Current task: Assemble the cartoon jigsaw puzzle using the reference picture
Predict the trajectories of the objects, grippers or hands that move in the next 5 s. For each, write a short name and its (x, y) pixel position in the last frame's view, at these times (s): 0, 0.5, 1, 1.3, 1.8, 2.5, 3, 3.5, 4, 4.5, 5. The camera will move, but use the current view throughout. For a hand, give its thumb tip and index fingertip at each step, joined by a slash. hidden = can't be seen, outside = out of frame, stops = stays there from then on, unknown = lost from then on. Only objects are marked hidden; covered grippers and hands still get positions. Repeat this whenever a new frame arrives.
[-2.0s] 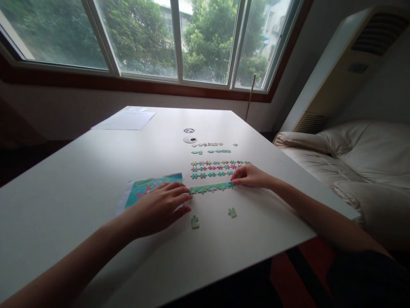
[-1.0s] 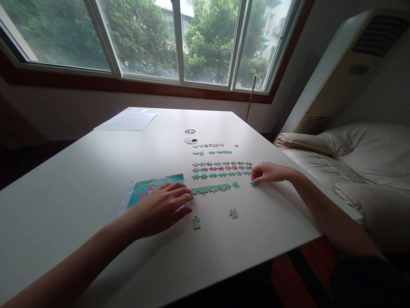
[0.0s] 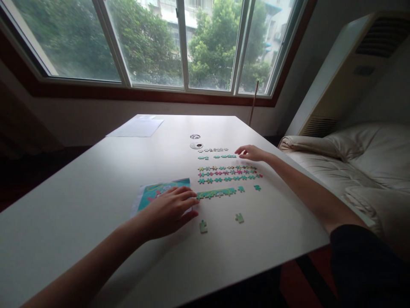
teal puzzle piece: (234, 156) (233, 156) (235, 157) (235, 156) (239, 170) (250, 197) (246, 193) (238, 190) (238, 190) (262, 185) (263, 187)
right hand: (240, 158)/(236, 156) (235, 159)/(232, 157) (235, 161)/(235, 158) (236, 161)/(235, 158) (242, 172)/(239, 170) (256, 200)/(252, 194) (251, 194)/(248, 192) (243, 193)/(241, 189) (242, 194)/(241, 190) (267, 187)/(265, 185) (267, 190)/(266, 187)

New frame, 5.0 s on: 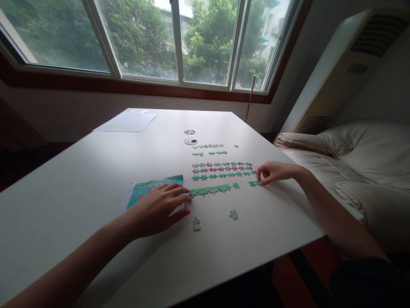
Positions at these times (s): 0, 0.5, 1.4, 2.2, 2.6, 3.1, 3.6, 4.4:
teal puzzle piece: (225, 152) (225, 152) (228, 154) (229, 155) (234, 182) (233, 186) (257, 177) (264, 182)
right hand: (262, 186)/(260, 183) (254, 171)/(253, 171) (228, 155)/(230, 155) (231, 159)/(232, 157) (238, 187)/(237, 182) (236, 191)/(235, 187) (260, 181)/(258, 178) (268, 184)/(265, 182)

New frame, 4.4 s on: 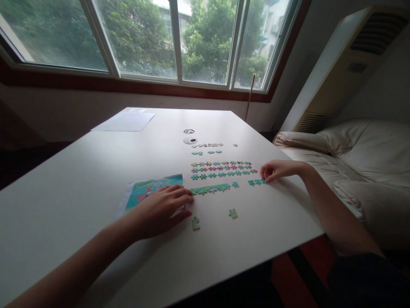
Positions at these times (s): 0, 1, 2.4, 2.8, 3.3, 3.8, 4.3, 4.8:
teal puzzle piece: (200, 153) (200, 153) (240, 191) (242, 194) (243, 194) (237, 185) (232, 185) (231, 185)
right hand: (267, 183)/(264, 181) (211, 152)/(209, 151) (242, 194)/(245, 190) (247, 191)/(246, 191) (249, 198)/(243, 193) (243, 187)/(239, 184) (237, 189)/(234, 184) (237, 189)/(234, 183)

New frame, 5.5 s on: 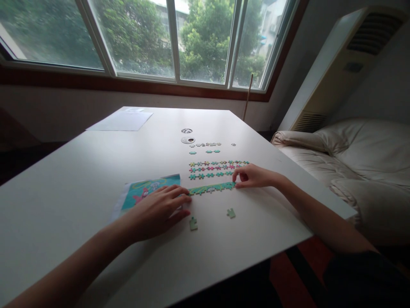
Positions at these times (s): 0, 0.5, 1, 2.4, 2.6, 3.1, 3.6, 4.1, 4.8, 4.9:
teal puzzle piece: (217, 151) (217, 151) (217, 151) (217, 151) (217, 151) (217, 151) (218, 152) (224, 158) (252, 190) (253, 191)
left hand: (187, 211)/(192, 204) (208, 206)/(213, 197) (229, 204)/(234, 191) (185, 200)/(194, 196) (186, 200)/(194, 195) (183, 197)/(189, 194) stops
right hand: (238, 187)/(236, 184) (237, 188)/(235, 184) (237, 188)/(235, 184) (237, 186)/(235, 182) (236, 185)/(234, 182) (230, 164)/(229, 165) (219, 153)/(218, 153) (227, 160)/(227, 158) (255, 188)/(255, 188) (254, 181)/(254, 181)

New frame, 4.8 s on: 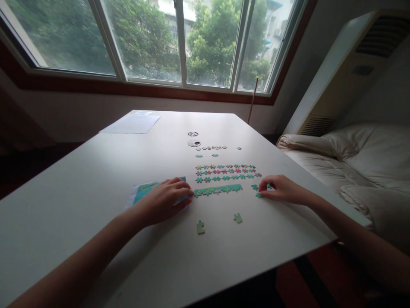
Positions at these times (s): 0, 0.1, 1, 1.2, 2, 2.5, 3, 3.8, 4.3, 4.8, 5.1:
teal puzzle piece: (215, 155) (215, 155) (216, 157) (218, 158) (269, 194) stops
teal puzzle piece: (199, 156) (199, 156) (199, 156) (199, 156) (199, 156) (199, 156) (199, 156) (279, 191) stops
light green puzzle piece: (201, 228) (201, 228) (201, 228) (201, 228) (201, 228) (201, 228) (201, 228) (201, 227) (208, 224) (220, 219) (223, 222)
left hand: (190, 199)/(195, 198) (190, 200)/(195, 198) (190, 201)/(195, 199) (190, 200)/(195, 198) (190, 200)/(194, 198) (190, 200)/(195, 198) (190, 201)/(195, 198) (192, 236)/(201, 229) (197, 257)/(214, 238) (213, 255)/(227, 234) (212, 259)/(229, 242)
right hand: (262, 193)/(262, 193) (261, 186)/(261, 185) (218, 160)/(218, 158) (219, 161)/(219, 158) (270, 195)/(270, 195) (231, 162)/(232, 162) (201, 160)/(202, 158) (283, 192)/(283, 191) (254, 214)/(249, 210) (241, 224)/(239, 216) (241, 222)/(240, 216)

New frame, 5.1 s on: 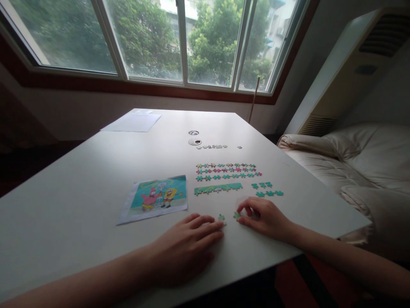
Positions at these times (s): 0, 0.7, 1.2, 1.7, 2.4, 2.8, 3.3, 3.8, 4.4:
teal puzzle piece: (255, 186) (255, 186) (255, 186) (255, 186) (254, 185) (254, 185) (242, 197) hidden hidden
teal puzzle piece: (270, 193) (270, 193) (265, 193) (229, 203) (231, 202) stops
left hand: (210, 256)/(227, 240) (207, 254)/(226, 241) (208, 255)/(226, 243) (208, 255)/(226, 243) (206, 254)/(226, 242) (207, 254)/(226, 242) (207, 253)/(225, 242) (208, 246)/(222, 237) (208, 247)/(223, 238)
right hand: (240, 221)/(239, 215) (273, 197)/(269, 193) (268, 195)/(269, 194) (232, 203)/(232, 201) (257, 188)/(256, 185) (256, 189)/(258, 185) (245, 199)/(245, 197) (236, 203)/(234, 200) (237, 207)/(236, 203)

